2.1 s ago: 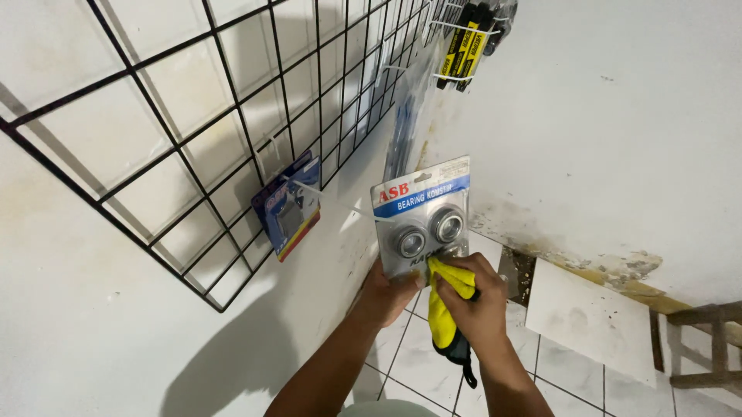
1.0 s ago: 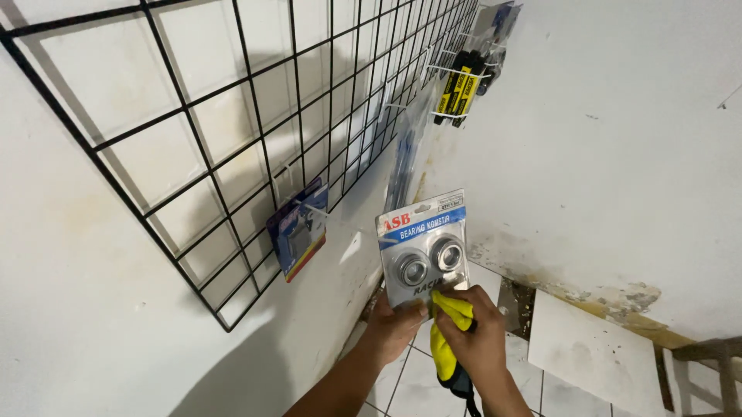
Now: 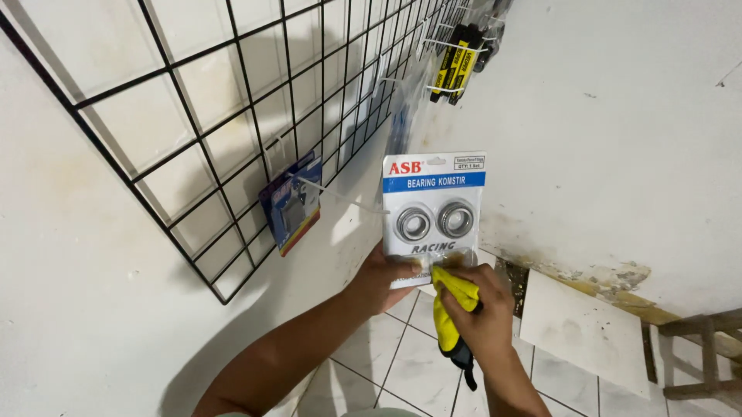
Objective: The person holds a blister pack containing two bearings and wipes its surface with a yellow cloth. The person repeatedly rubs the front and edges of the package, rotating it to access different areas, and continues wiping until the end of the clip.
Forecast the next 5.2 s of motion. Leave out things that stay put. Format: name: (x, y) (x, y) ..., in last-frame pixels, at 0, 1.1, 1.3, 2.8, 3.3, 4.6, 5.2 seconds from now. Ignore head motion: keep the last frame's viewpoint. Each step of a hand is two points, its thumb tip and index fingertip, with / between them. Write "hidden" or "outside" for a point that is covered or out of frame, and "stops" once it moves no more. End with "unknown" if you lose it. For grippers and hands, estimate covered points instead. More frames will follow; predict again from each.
ASB bearing blister pack: (432, 218) (432, 235) (437, 240) (433, 254) (432, 245) (428, 243) (424, 241)
yellow and black cloth: (453, 316) (480, 286) (488, 274) (502, 261) (481, 293) (457, 294) (462, 268)
left hand: (412, 276)/(412, 235) (406, 282)/(408, 250) (413, 284)/(410, 255) (405, 292)/(408, 267) (404, 286)/(407, 262) (410, 295)/(419, 273) (405, 293)/(408, 256)
right hand: (445, 292)/(452, 274) (482, 252)/(485, 244) (488, 238)/(493, 234) (503, 228)/(509, 223) (479, 263)/(484, 255) (456, 276)/(453, 251) (469, 281)/(457, 247)

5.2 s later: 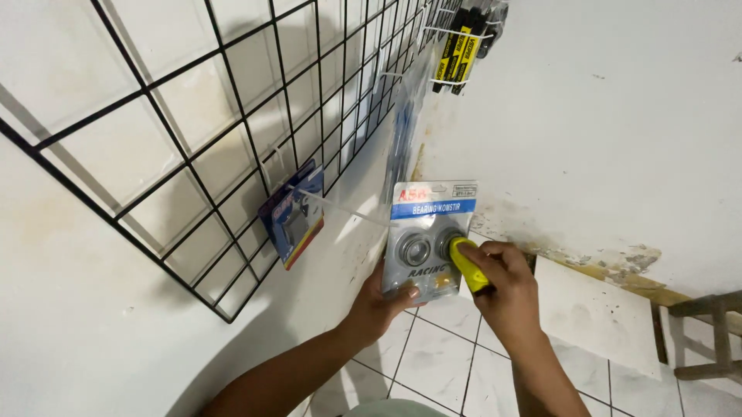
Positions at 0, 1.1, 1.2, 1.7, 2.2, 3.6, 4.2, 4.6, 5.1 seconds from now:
ASB bearing blister pack: (430, 241) (428, 239) (428, 242) (438, 244) (432, 236) (433, 244) (424, 245) (426, 247) (430, 257)
yellow and black cloth: (471, 268) (465, 268) (465, 268) (482, 299) (469, 267) (475, 295) (433, 281) (440, 306) (441, 292)
right hand: (478, 281)/(465, 246) (474, 285)/(461, 244) (476, 289)/(458, 244) (478, 262)/(474, 256) (478, 280)/(460, 242) (471, 258)/(465, 251) (440, 279)/(422, 251) (433, 287)/(427, 265) (445, 281)/(433, 255)

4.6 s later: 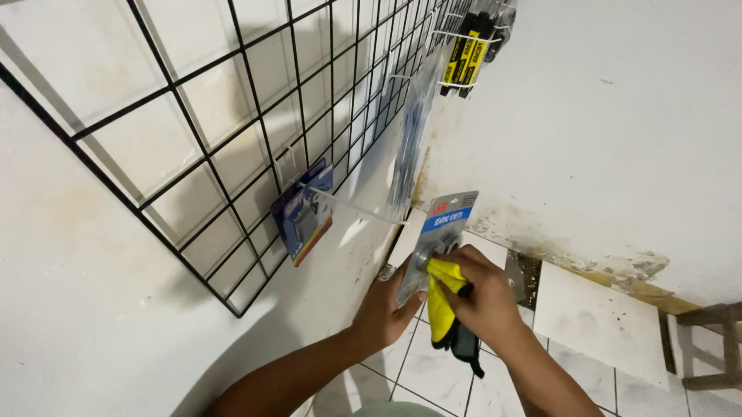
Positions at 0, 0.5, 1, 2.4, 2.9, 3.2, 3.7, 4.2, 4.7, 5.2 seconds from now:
ASB bearing blister pack: (435, 247) (439, 257) (436, 249) (438, 257) (430, 247) (441, 239) (446, 252) (459, 272) (462, 271) (463, 266)
yellow and black cloth: (449, 306) (449, 292) (448, 305) (448, 278) (440, 299) (474, 313) (481, 249) (469, 267) (467, 267) (471, 260)
left hand: (420, 298)/(417, 257) (427, 301)/(428, 269) (410, 297)/(422, 246) (422, 299)/(427, 261) (409, 292)/(423, 251) (413, 282)/(431, 254) (425, 303)/(427, 269) (433, 321)/(440, 288) (432, 318)/(441, 289) (435, 312)/(438, 289)
right hand: (442, 287)/(435, 264) (453, 281)/(441, 255) (443, 273)/(440, 265) (459, 287)/(440, 260) (438, 272)/(434, 262) (458, 271)/(455, 277) (486, 263)/(478, 230) (456, 287)/(438, 253) (454, 289)/(434, 251) (453, 262)/(433, 245)

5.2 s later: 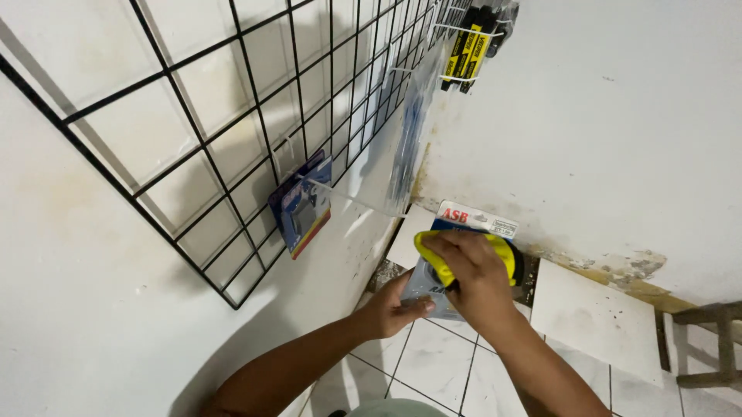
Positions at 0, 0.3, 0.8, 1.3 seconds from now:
ASB bearing blister pack: (459, 262) (443, 249) (460, 256) (469, 223)
yellow and black cloth: (466, 255) (476, 247) (480, 322) (487, 289)
left hand: (431, 307)/(434, 284) (424, 298)/(421, 275) (433, 298)/(431, 266) (475, 272)/(455, 219)
right hand: (448, 257)/(429, 240) (480, 253)/(464, 229) (489, 292)/(484, 277) (476, 285)/(483, 260)

